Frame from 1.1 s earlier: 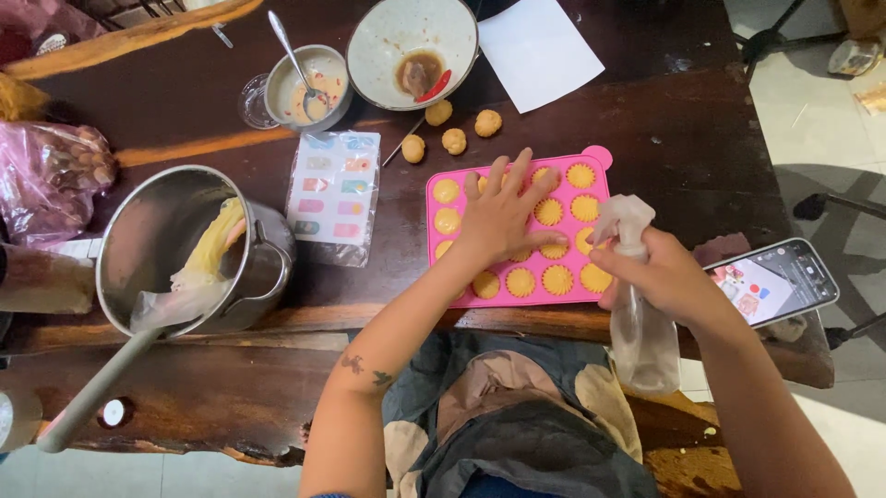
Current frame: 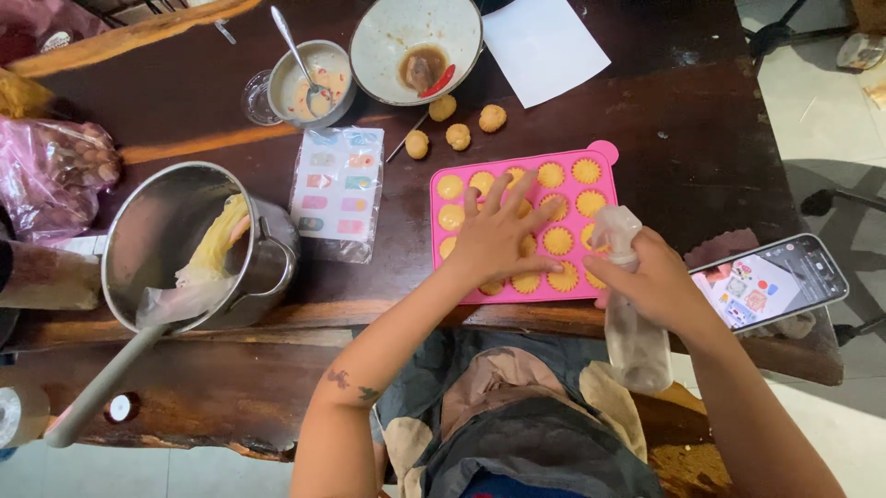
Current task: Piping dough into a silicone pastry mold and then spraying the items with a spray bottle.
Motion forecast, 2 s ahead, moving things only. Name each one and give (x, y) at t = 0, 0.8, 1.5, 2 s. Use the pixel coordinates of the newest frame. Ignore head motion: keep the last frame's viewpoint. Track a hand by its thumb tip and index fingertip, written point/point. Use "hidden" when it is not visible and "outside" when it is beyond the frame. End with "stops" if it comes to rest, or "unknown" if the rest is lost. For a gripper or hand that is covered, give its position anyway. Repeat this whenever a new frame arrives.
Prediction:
translucent plastic spray bottle: (633, 304) (603, 376) (619, 341) (627, 344)
left hand: (560, 270)/(558, 200) (550, 283)/(560, 221) (552, 295)/(552, 217) (557, 304)/(561, 231)
right hand: (591, 261)/(596, 243) (549, 341)/(550, 317) (580, 295)/(585, 285) (587, 302)/(597, 282)

